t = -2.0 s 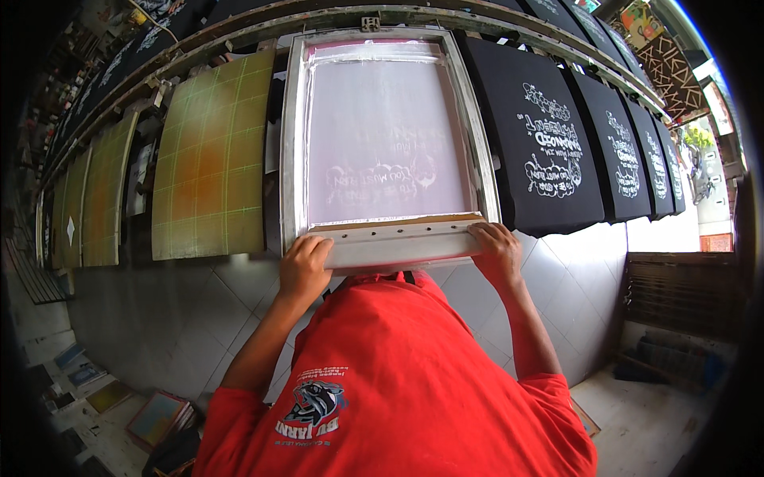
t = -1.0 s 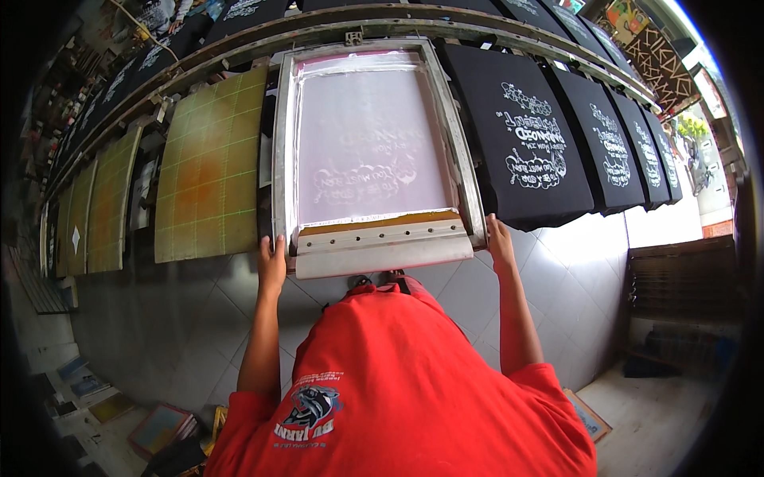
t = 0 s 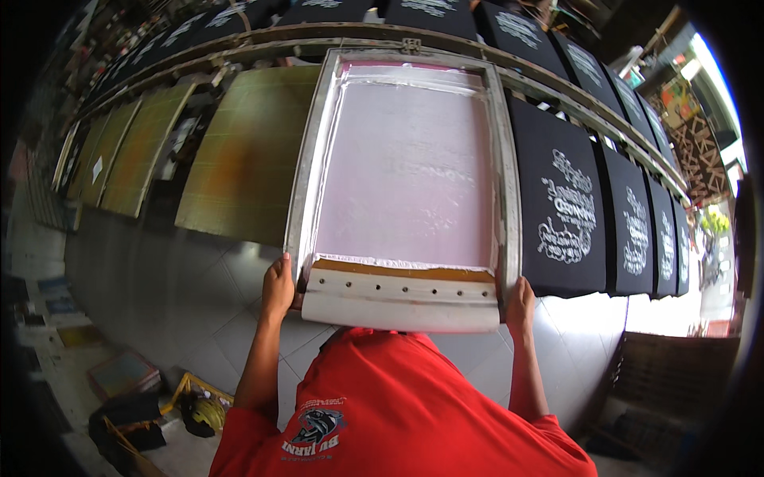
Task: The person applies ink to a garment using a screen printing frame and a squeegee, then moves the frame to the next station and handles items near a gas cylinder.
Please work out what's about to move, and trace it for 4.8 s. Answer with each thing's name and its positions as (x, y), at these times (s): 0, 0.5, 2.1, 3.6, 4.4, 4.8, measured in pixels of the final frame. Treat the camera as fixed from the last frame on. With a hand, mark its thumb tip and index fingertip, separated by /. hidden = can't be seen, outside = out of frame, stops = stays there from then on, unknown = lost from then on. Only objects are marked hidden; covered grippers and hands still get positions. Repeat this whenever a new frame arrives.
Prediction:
aluminium screen frame with white ink: (408, 176) (217, 226) (80, 193) (42, 208) (58, 172) (63, 166)
metal squeegee with amber blade: (402, 296) (272, 334) (88, 239) (48, 230) (56, 195) (60, 189)
left hand: (283, 254)/(291, 265) (177, 337)/(189, 340) (67, 245)/(73, 250) (39, 242)/(42, 246) (50, 190)/(53, 194) (55, 182)/(59, 185)
right hand: (519, 278)/(511, 280) (375, 269)/(373, 274) (101, 201)/(109, 205) (53, 207)/(56, 210) (58, 189)/(60, 193) (61, 185)/(63, 188)

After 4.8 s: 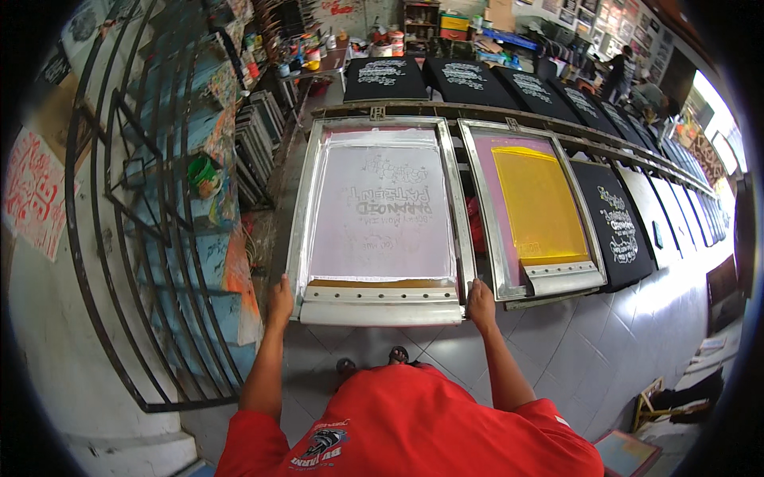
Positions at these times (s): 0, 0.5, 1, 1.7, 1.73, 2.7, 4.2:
aluminium screen frame with white ink: (382, 215) (388, 211) (387, 208) (396, 207) (396, 207) (396, 207) hidden
metal squeegee with amber blade: (381, 302) (388, 297) (385, 294) (396, 279) (396, 279) (396, 279) hidden
left hand: (284, 274)/(290, 286) (292, 267)/(299, 275) (295, 265)/(299, 269) (296, 266)/(300, 262) (307, 274)/(313, 270) outside (615, 331)/(610, 334)
right hand: (477, 280)/(472, 290) (478, 272)/(475, 281) (473, 264)/(472, 279) (498, 306)/(502, 296) (498, 307)/(504, 294) (615, 452)/(626, 429) unknown

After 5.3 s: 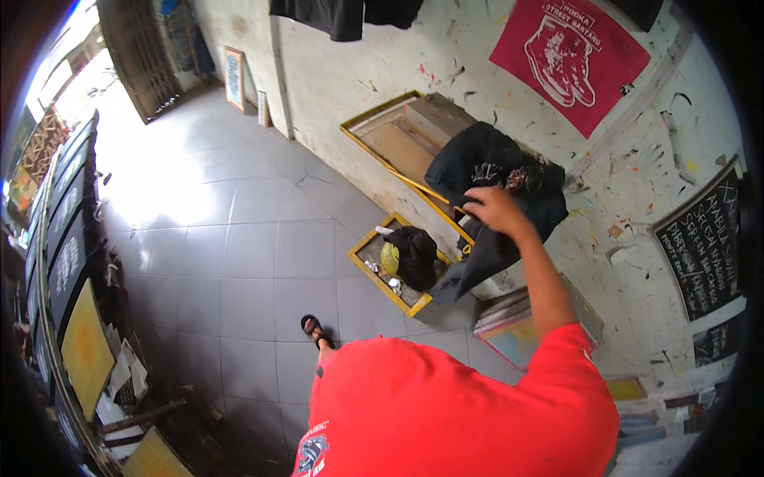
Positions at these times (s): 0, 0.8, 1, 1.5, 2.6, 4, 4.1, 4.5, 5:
black long-sleeved hoodie: (501, 203) (526, 225) (523, 221) (576, 209) (443, 284) hidden hidden hidden hidden
left hand: (313, 410)/(314, 420) (276, 330)/(277, 338) (280, 344)/(279, 352) (279, 321)/(279, 329) (365, 277)/(398, 249) (210, 60)/(210, 44) (187, 112)/(185, 107) (250, 266)/(251, 276) (175, 263)/(180, 267)
right hand: (470, 206)/(473, 197) (517, 174)/(532, 161) (520, 167)/(534, 161) (619, 200)/(627, 205) (348, 304)/(392, 269) unknown

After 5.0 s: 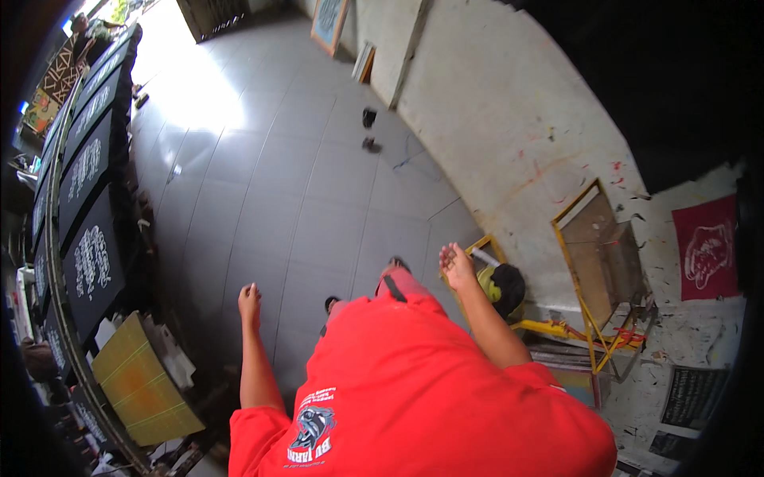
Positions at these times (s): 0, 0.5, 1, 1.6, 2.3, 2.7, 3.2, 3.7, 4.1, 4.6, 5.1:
small dark patterned cloth bundle: (369, 117) (369, 117) (369, 117) (369, 117) (393, 159) (444, 194) hidden hidden hidden hidden hidden
small dark patterned cloth bundle: (371, 144) (371, 144) (371, 144) (371, 144) (399, 157) (447, 200) hidden hidden hidden hidden hidden
left hand: (255, 286)/(259, 289) (299, 300)/(297, 306) (314, 170)/(308, 168) (355, 140)/(359, 136) (380, 168)/(379, 173) (408, 199)/(410, 203) (260, 240)/(259, 243) (286, 274)/(286, 275) (242, 294)/(243, 295) (104, 230)/(101, 235) (105, 209)/(100, 212)
right hand: (455, 243)/(451, 243) (421, 233)/(425, 232) (385, 175)/(387, 174) (356, 192)/(359, 191) (377, 165)/(385, 166) (436, 228)/(444, 228) (403, 248)/(411, 249) (353, 170)/(355, 165) (254, 180)/(253, 172) (412, 200)/(415, 200) (316, 279)/(325, 275)

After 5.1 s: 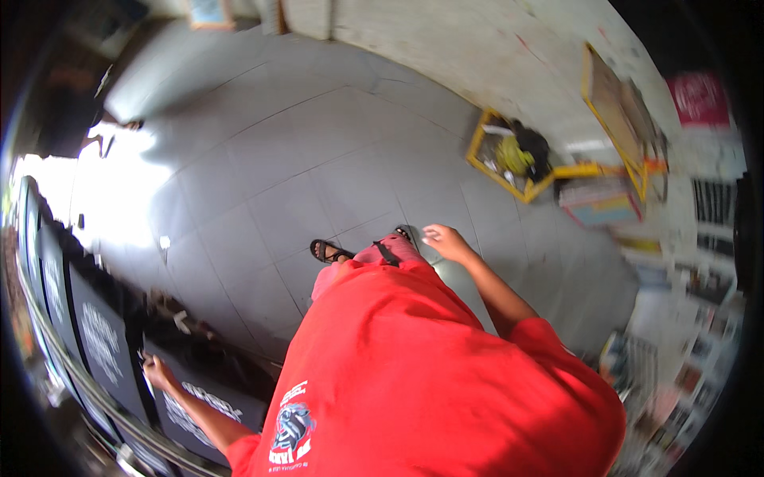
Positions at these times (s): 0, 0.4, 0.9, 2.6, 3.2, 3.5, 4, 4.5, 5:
small white lighter: (144, 364) (402, 223) (515, 190) (497, 151) (534, 201) (539, 238) (533, 266) (547, 259) (556, 217)
folded white paper strip: (497, 130) (497, 130) (497, 130) (469, 137) (513, 189) (517, 233) (516, 275) (531, 265) (535, 216)
dark grey cloth: (532, 149) (532, 149) (532, 149) (532, 149) (532, 149) (532, 149) (534, 151) (537, 146) (554, 186)
left hand: (155, 351)/(153, 358) (383, 231)/(381, 229) (418, 202)/(406, 196) (459, 158)/(444, 155) (521, 206)/(520, 206) (520, 242)/(520, 241) (527, 274)/(523, 276) (545, 266)/(543, 266) (550, 230)/(542, 228)
right hand: (424, 239)/(424, 230) (403, 216)/(393, 218) (502, 191)/(502, 193) (481, 168)/(479, 169) (518, 212)/(514, 202) (530, 245)/(529, 227) (534, 176)/(542, 168) (552, 153)/(555, 146) (569, 225)/(564, 216)

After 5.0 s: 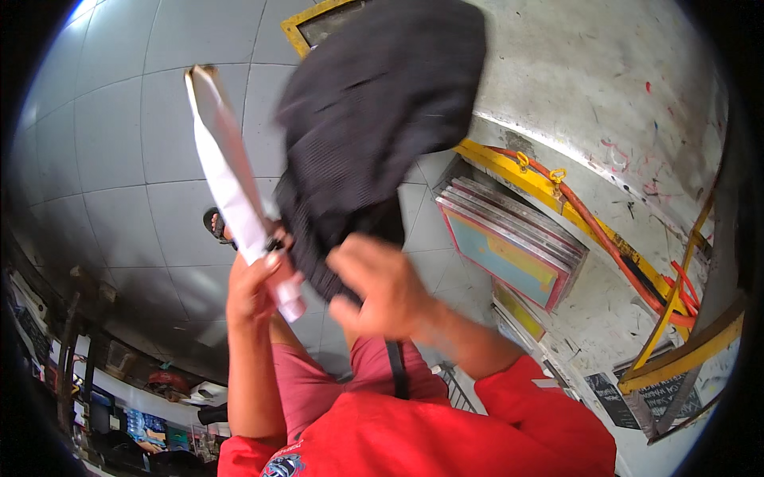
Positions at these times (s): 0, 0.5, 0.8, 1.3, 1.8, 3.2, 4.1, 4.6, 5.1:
small white lighter: (275, 246) (247, 332) (237, 329) (244, 328) (249, 327) (256, 323) (285, 344) (263, 340) (320, 357)
folded white paper strip: (236, 191) (213, 309) (209, 312) (216, 310) (219, 308) (220, 301) (231, 301) (216, 298) (274, 289)
dark grey cloth: (370, 125) (248, 255) (258, 246) (263, 240) (267, 239) (266, 235) (278, 212) (252, 240) (298, 196)
left hand: (265, 265)/(269, 235) (245, 334)/(243, 326) (237, 331)/(237, 328) (243, 329)/(242, 326) (248, 330)/(247, 326) (258, 327)/(256, 321) (290, 353)/(288, 341) (267, 346)/(265, 336) (332, 369)/(322, 350)
right hand: (342, 293)/(337, 254) (437, 61)/(458, 60) (431, 57)/(448, 60) (434, 60)/(445, 56) (436, 63)/(441, 53) (426, 75)/(445, 49) (437, 56)/(449, 51) (437, 59)/(450, 50) (321, 163)/(315, 165)

